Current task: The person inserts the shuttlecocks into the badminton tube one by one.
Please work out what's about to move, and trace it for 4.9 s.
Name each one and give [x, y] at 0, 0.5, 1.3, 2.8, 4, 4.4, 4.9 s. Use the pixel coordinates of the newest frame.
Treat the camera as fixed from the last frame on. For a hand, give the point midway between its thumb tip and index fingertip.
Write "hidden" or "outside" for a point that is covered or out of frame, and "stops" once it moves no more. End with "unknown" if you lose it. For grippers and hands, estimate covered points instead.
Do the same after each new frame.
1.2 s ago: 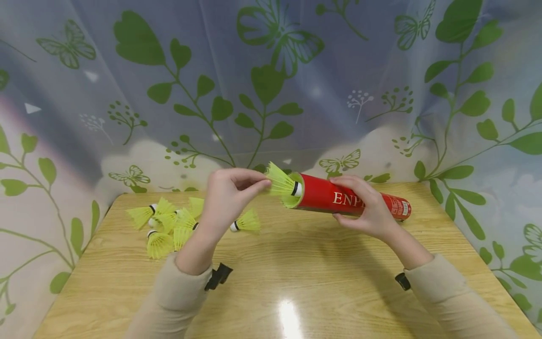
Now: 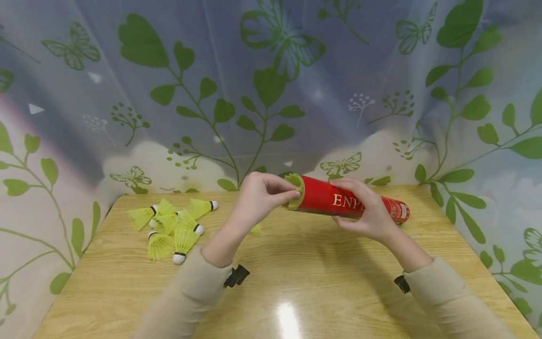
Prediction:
left hand: [297, 193] [296, 193] [296, 194] [200, 212] [152, 236] stops

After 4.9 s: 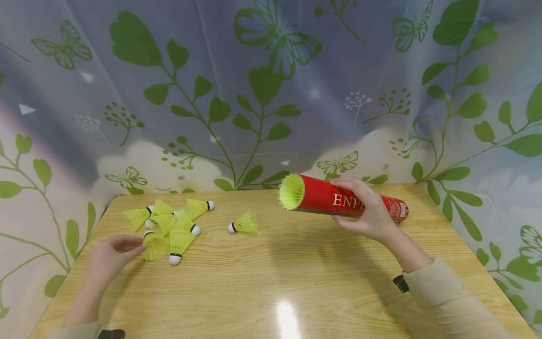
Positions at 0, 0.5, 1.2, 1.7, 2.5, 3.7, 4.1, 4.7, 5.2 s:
yellow shuttlecock: [154, 246] [147, 244] [137, 241] [153, 231] [198, 188] [278, 183] [288, 191] stops
left hand: [152, 239] [141, 235] [129, 230] [145, 219] [187, 176] [265, 166] [281, 174] [281, 175] [289, 178]

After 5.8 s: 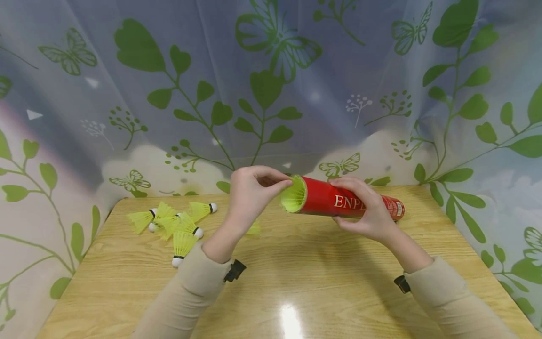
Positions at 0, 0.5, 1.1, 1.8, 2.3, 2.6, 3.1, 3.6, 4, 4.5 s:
left hand: [291, 180] [289, 181] [277, 181] [248, 197] [211, 209] [193, 217] [183, 222] [186, 226] [185, 231] [184, 234]

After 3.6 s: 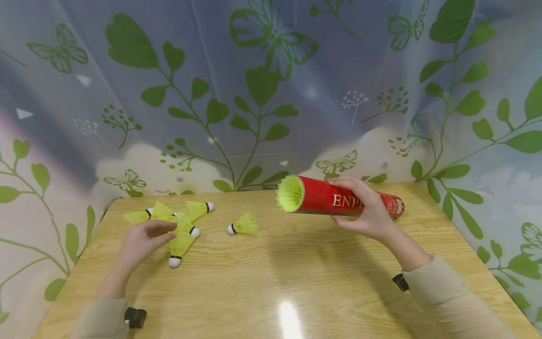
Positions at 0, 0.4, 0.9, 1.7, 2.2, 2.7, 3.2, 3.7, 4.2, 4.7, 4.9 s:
yellow shuttlecock: [178, 247] [178, 248] [178, 250] [179, 239] [184, 222] [197, 207] [218, 191] [242, 180] [264, 177] [278, 185] [279, 186]
left hand: [182, 226] [182, 231] [181, 234] [180, 230] [182, 216] [191, 200] [209, 183] [232, 172] [254, 170] [273, 179] [279, 182]

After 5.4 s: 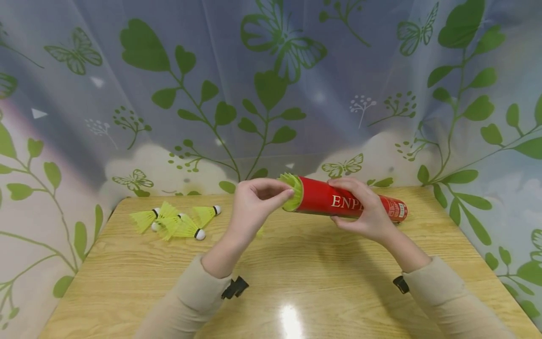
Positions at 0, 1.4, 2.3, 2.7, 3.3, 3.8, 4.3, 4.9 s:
left hand: [291, 190] [291, 195] [238, 192] [205, 197] [175, 209] [165, 220] [165, 223] [172, 222]

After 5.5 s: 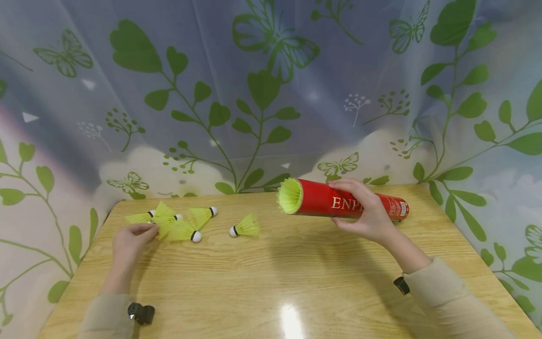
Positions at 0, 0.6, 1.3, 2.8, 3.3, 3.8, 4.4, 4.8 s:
yellow shuttlecock: [167, 224] [161, 216] [178, 198] [263, 188] [279, 193] [281, 195] stops
left hand: [163, 223] [155, 215] [170, 199] [248, 190] [268, 196] [275, 198] [283, 201] [288, 203]

